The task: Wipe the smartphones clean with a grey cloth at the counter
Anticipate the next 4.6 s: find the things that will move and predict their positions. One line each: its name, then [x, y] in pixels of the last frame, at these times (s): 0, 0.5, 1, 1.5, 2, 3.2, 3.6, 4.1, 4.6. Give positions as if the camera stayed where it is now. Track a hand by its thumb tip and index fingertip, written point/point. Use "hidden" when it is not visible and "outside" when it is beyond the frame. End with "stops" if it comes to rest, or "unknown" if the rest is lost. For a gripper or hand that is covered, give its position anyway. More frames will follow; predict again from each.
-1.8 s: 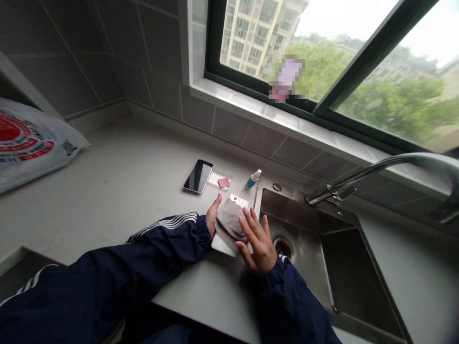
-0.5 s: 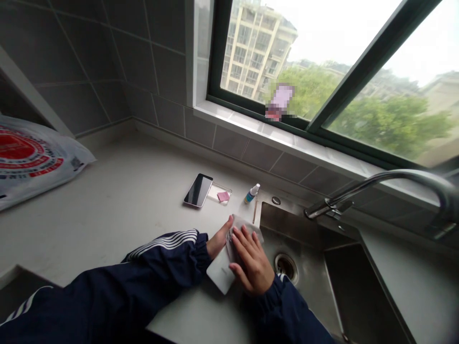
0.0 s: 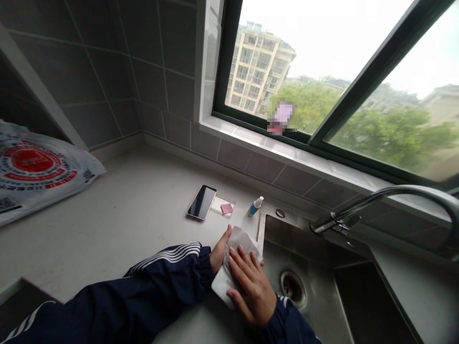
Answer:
white-backed smartphone: [234, 272] [235, 253] [232, 259] [233, 253] [234, 266] [234, 274] [233, 266] [233, 251] [236, 254]
grey cloth: [240, 251] [232, 264] [234, 254] [225, 267] [240, 247] [249, 252] [243, 245] [222, 273] [224, 264]
left hand: [232, 226]/[257, 245] [222, 220]/[257, 251] [225, 221]/[258, 244] [220, 219]/[257, 248] [227, 221]/[256, 235] [234, 228]/[260, 248] [231, 222]/[258, 237] [222, 217]/[254, 244] [228, 221]/[258, 248]
right hand: [231, 291]/[228, 260] [228, 308]/[221, 274] [228, 294]/[227, 260] [226, 308]/[220, 282] [245, 272]/[242, 250] [257, 262]/[257, 242] [249, 272]/[246, 249] [214, 326]/[212, 297] [225, 294]/[222, 278]

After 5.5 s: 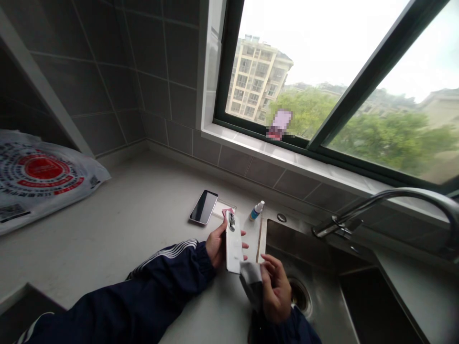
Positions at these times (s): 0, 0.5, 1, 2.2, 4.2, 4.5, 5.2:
white-backed smartphone: [234, 242] [240, 249] [245, 245] [228, 217] [222, 217] stops
grey cloth: [251, 282] [242, 298] [244, 294] [229, 255] [226, 263] [226, 256] [236, 269]
left hand: [226, 218]/[246, 232] [242, 233]/[236, 217] [230, 224]/[234, 219] [249, 293]/[240, 301] unknown
right hand: [262, 268]/[259, 258] [241, 282]/[243, 267] [253, 265]/[244, 261] [232, 227]/[227, 231] [224, 237]/[226, 233] [225, 233]/[226, 230] [241, 248]/[239, 245]

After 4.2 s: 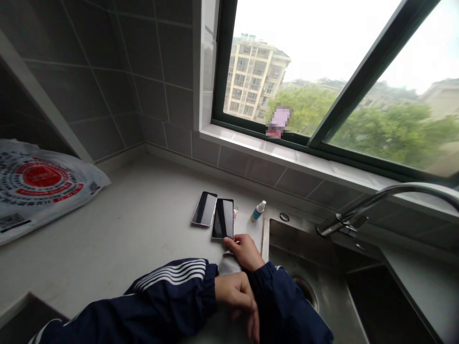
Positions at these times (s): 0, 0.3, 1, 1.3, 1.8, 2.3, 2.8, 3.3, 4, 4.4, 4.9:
pink-edged smartphone: [204, 209] [204, 209] [207, 208] [206, 208] [202, 206] [210, 198] [243, 251] [246, 260] [246, 261] [248, 270] [248, 273]
grey cloth: [229, 266] [228, 259] [239, 272] [246, 261] [242, 262] [242, 261] [266, 251] [250, 243] [250, 253] [254, 245] [253, 245]
right hand: [226, 239]/[227, 235] [227, 235]/[227, 232] [244, 250]/[241, 247] [254, 258]/[253, 244] [250, 263]/[248, 248] [251, 260]/[248, 249] [272, 245]/[268, 239] [254, 275]/[245, 255] [235, 285]/[237, 252] [246, 269]/[251, 242] [250, 265]/[254, 240]

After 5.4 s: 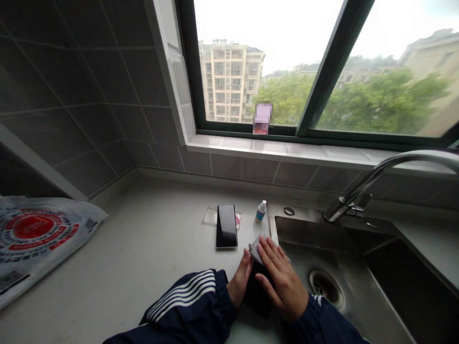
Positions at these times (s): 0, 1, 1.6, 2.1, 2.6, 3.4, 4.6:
grey cloth: [263, 250] [262, 252] [259, 258] [258, 263] [261, 253] [258, 259] [259, 253]
left hand: [248, 248]/[264, 242] [247, 248]/[265, 243] [246, 246]/[270, 251] [245, 245]/[271, 258] [248, 243]/[268, 244] [247, 242]/[273, 253] [250, 245]/[272, 251]
right hand: [261, 273]/[258, 246] [256, 280]/[255, 249] [258, 279]/[250, 256] [260, 282]/[247, 266] [267, 267]/[261, 246] [261, 276]/[252, 257] [263, 272]/[257, 249]

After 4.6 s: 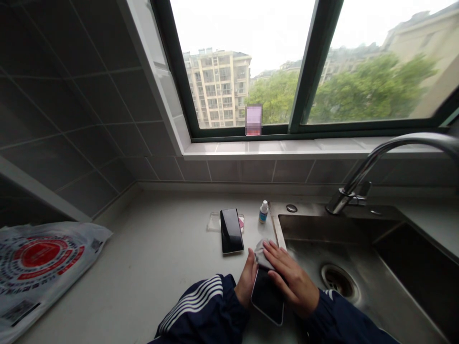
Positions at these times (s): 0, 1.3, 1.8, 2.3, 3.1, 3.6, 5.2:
pink-edged smartphone: [270, 288] [263, 269] [267, 280] [263, 276] [257, 268] stops
grey cloth: [265, 254] [256, 287] [264, 265] [267, 261] [259, 287] [260, 281] [264, 279]
left hand: [255, 247]/[278, 250] [241, 241]/[280, 260] [249, 246]/[269, 246] unknown
right hand: [272, 273]/[263, 250] [259, 329]/[244, 294] [268, 284]/[259, 256] [273, 274]/[266, 250] [265, 318]/[253, 297] [260, 304]/[253, 296] [257, 308]/[249, 293]

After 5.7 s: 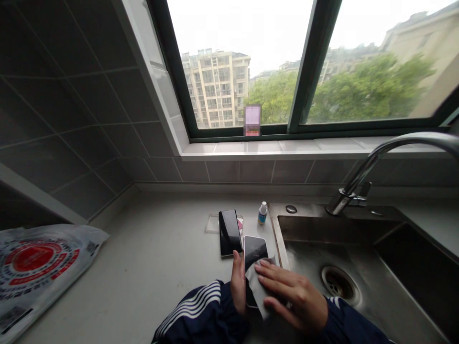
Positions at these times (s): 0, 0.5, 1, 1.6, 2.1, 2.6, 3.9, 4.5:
pink-edged smartphone: [257, 271] [273, 300] [275, 304] [271, 297] [273, 302] [272, 305] hidden [265, 288]
grey cloth: [262, 284] [271, 270] [275, 268] [275, 263] [276, 270] [272, 283] [278, 269] [280, 266]
left hand: [241, 248]/[261, 244] [259, 265]/[274, 258] [268, 273]/[290, 281] [256, 262]/[290, 280] [261, 263]/[299, 295] [255, 255]/[293, 267] unknown
right hand: [269, 298]/[257, 280] [278, 268]/[271, 246] [280, 260]/[273, 266] [282, 255]/[273, 249] [279, 259]/[271, 254] [274, 275]/[265, 268] [280, 260]/[274, 250] [283, 257]/[274, 246]

